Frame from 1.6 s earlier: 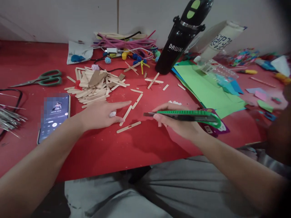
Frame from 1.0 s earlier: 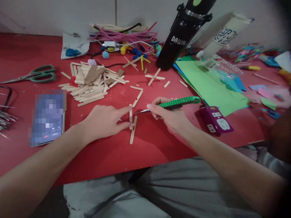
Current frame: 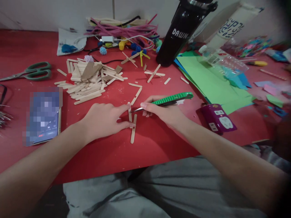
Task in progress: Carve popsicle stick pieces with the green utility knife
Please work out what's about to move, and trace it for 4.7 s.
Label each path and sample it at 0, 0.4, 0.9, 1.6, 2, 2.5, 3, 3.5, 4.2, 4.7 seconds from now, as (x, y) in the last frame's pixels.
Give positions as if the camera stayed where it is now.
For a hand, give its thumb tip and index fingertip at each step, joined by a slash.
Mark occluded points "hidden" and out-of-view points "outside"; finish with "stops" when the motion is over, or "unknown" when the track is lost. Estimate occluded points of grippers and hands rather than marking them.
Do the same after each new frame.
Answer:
left hand: (132, 123)/(126, 106) (135, 121)/(127, 111) (133, 123)/(128, 104) stops

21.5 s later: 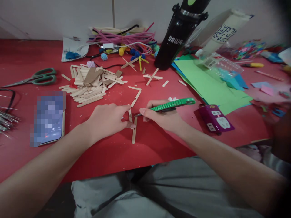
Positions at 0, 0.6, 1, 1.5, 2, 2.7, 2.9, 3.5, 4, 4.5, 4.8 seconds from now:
green utility knife: (165, 107) (167, 107) (165, 107) (165, 108) (165, 107) (167, 106) (168, 107) (168, 107) (166, 109) (165, 115) (165, 116)
right hand: (140, 110)/(147, 118) (141, 109)/(148, 118) (140, 108)/(145, 117) (139, 110)/(145, 118) (139, 110)/(146, 118) (140, 109)/(148, 118) (143, 105)/(144, 111) (144, 105)/(144, 108) (143, 109)/(143, 108) (139, 113)/(140, 112) (140, 113)/(137, 113)

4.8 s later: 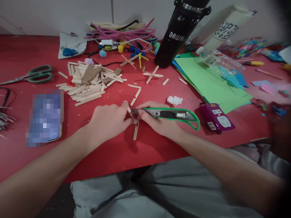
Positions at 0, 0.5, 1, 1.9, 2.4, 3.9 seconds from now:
left hand: (132, 117)/(124, 107) (133, 118)/(125, 106) (137, 120)/(125, 109) (137, 121)/(124, 109) (137, 121)/(124, 110) (133, 119)/(125, 107)

